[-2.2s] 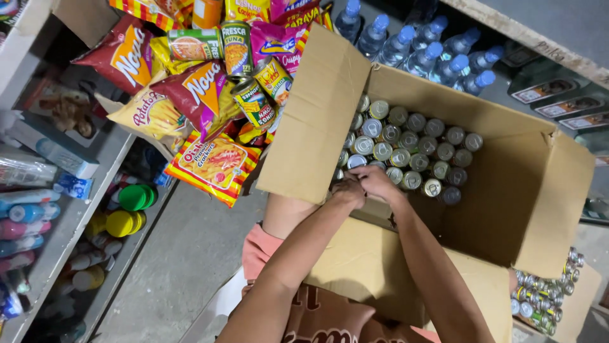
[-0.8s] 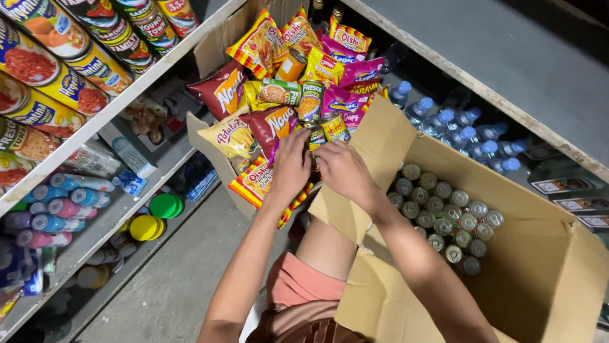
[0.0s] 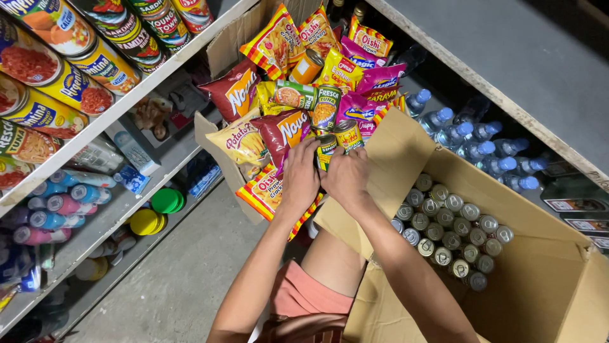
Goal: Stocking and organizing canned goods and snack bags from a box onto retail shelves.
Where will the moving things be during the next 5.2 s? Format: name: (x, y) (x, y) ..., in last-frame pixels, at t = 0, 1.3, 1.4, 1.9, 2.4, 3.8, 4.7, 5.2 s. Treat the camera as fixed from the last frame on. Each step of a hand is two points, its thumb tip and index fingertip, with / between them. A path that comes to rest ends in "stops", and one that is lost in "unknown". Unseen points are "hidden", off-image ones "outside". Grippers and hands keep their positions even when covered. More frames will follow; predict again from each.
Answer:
green Young's Town sardine can: (326, 152) (389, 170) (406, 181) (442, 215) (435, 227) (400, 245) (383, 247) (383, 245)
left hand: (313, 166)/(316, 141) (392, 181)/(372, 157) (408, 197)/(392, 171) (459, 242)/(442, 205) (437, 248)/(430, 220) (404, 230)/(398, 227) (393, 226)/(380, 220) (381, 226)/(377, 226)
right hand: (322, 169)/(338, 158) (430, 182)/(417, 166) (452, 190)/(436, 175) (483, 219)/(475, 202) (435, 237)/(451, 215) (397, 262)/(411, 239) (387, 257)/(399, 231) (384, 256)/(399, 267)

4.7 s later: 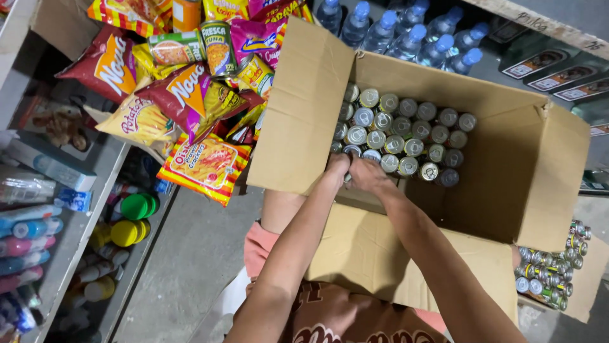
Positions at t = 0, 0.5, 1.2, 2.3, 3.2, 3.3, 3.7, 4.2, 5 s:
yellow-label can: (256, 75) (256, 75) (256, 75) (256, 75) (256, 75) (256, 75) (255, 80) (259, 81) (260, 57)
left hand: (349, 154)/(338, 152) (341, 158)/(340, 158) (346, 162)/(348, 166) (346, 158)/(348, 161) (351, 131)/(344, 105) (331, 118)/(333, 98) (246, 96)/(235, 81) (251, 96)/(245, 89) (251, 82)/(230, 61)
right hand: (349, 187)/(354, 156) (345, 186)/(365, 191) (352, 175)/(359, 185) (347, 185)/(350, 174) (343, 120)/(343, 121) (328, 114)/(326, 108) (255, 98)/(249, 82) (253, 95)/(252, 49) (261, 79)/(260, 34)

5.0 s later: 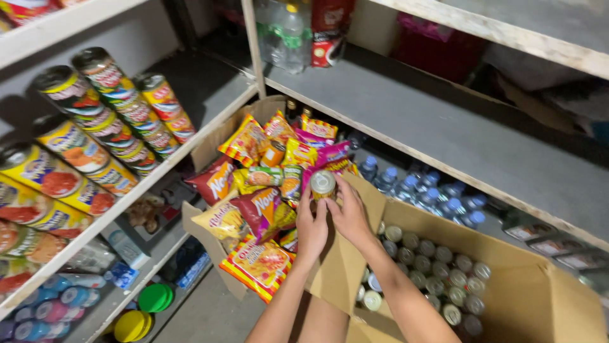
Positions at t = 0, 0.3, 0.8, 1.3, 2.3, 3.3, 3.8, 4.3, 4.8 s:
yellow-label can: (323, 186) (363, 195) (421, 235) (430, 264) (411, 291) (399, 310) (393, 313) stops
left hand: (322, 200)/(309, 185) (362, 208)/(353, 192) (422, 239)/(414, 227) (432, 263)/(428, 255) (407, 277)/(406, 279) (385, 301)/(385, 296) (387, 308)/(386, 304) stops
right hand: (328, 200)/(335, 173) (369, 211)/(380, 185) (428, 251)/(441, 230) (445, 270)/(445, 259) (428, 292)/(423, 291) (413, 316)/(409, 310) (400, 318)/(403, 312) stops

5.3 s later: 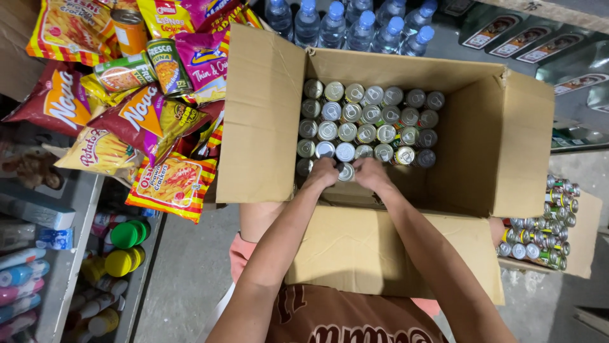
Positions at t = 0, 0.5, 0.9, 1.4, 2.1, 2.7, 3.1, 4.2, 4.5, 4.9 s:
Fresca tuna can with blue-trimmed label: (168, 68) (168, 68) (168, 68) (168, 68) (168, 68) (168, 68) (167, 69) (197, 71) (260, 83) (344, 112)
left hand: (336, 171)/(337, 167) (333, 189)/(332, 185) (336, 187)/(334, 181) (331, 185)/(329, 180) (239, 114)/(250, 102) (141, 90)/(140, 79) (151, 95)/(137, 78) (199, 99)/(146, 62) (263, 107)/(221, 62) (337, 132)/(331, 96)
right hand: (358, 171)/(352, 166) (358, 183)/(343, 173) (359, 189)/(342, 169) (357, 185)/(342, 171) (276, 109)/(263, 101) (192, 92)/(180, 69) (180, 86)/(186, 73) (196, 96)/(191, 58) (257, 112)/(259, 65) (326, 141)/(342, 90)

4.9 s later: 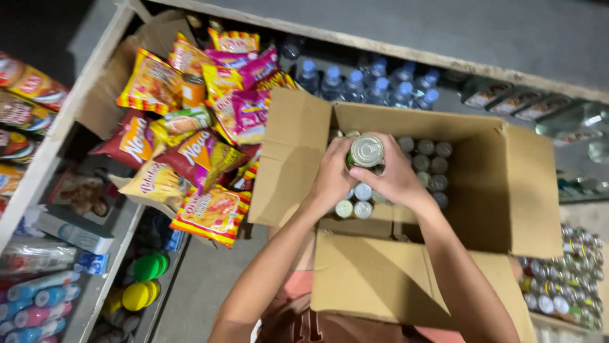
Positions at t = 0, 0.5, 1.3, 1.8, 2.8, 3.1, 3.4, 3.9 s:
Fresca tuna can with blue-trimmed label: (365, 153) (381, 184) (382, 198) (385, 206) (377, 212) stops
left hand: (360, 168)/(357, 139) (378, 201)/(384, 171) (378, 214)/(379, 187) (359, 218)/(370, 199) (360, 225)/(368, 208) (359, 225)/(367, 210) (358, 228)/(368, 213) (356, 230)/(367, 212)
right hand: (353, 172)/(366, 135) (393, 181)/(387, 179) (393, 194)/(391, 192) (396, 204)/(395, 202) (385, 210)/(383, 211) (383, 210)/(381, 210) (382, 212)/(382, 210) (384, 210)/(378, 204)

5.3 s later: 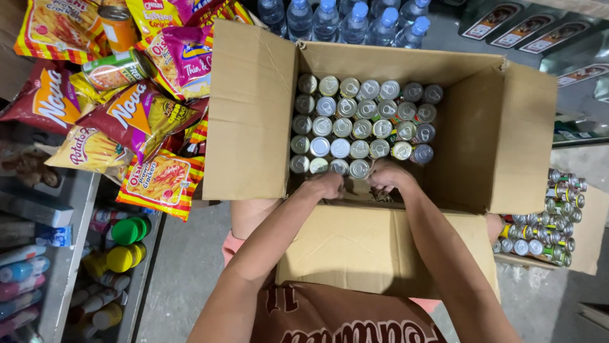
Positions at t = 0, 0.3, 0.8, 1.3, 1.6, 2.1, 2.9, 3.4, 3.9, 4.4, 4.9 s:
green Fresca tuna can: (116, 71) (116, 71) (116, 71) (116, 71) (116, 71) (116, 71) (123, 67) (152, 68) (151, 56) (240, 64) (335, 89)
left hand: (342, 198)/(339, 193) (339, 199)/(331, 194) (336, 201)/(336, 185) (335, 197)/(334, 187) (346, 188)/(335, 192) (290, 150)/(297, 131) (91, 93)/(61, 64) (113, 91)/(84, 53) (100, 82)/(53, 43) (210, 101)/(172, 60) (333, 123)/(318, 82)
right hand: (369, 182)/(369, 181) (366, 193)/(354, 184) (365, 197)/(349, 179) (360, 200)/(349, 180) (358, 194)/(349, 197) (307, 127)/(300, 129) (145, 71)/(143, 63) (139, 65)/(148, 66) (128, 59)/(133, 57) (223, 70)/(214, 42) (349, 100)/(342, 73)

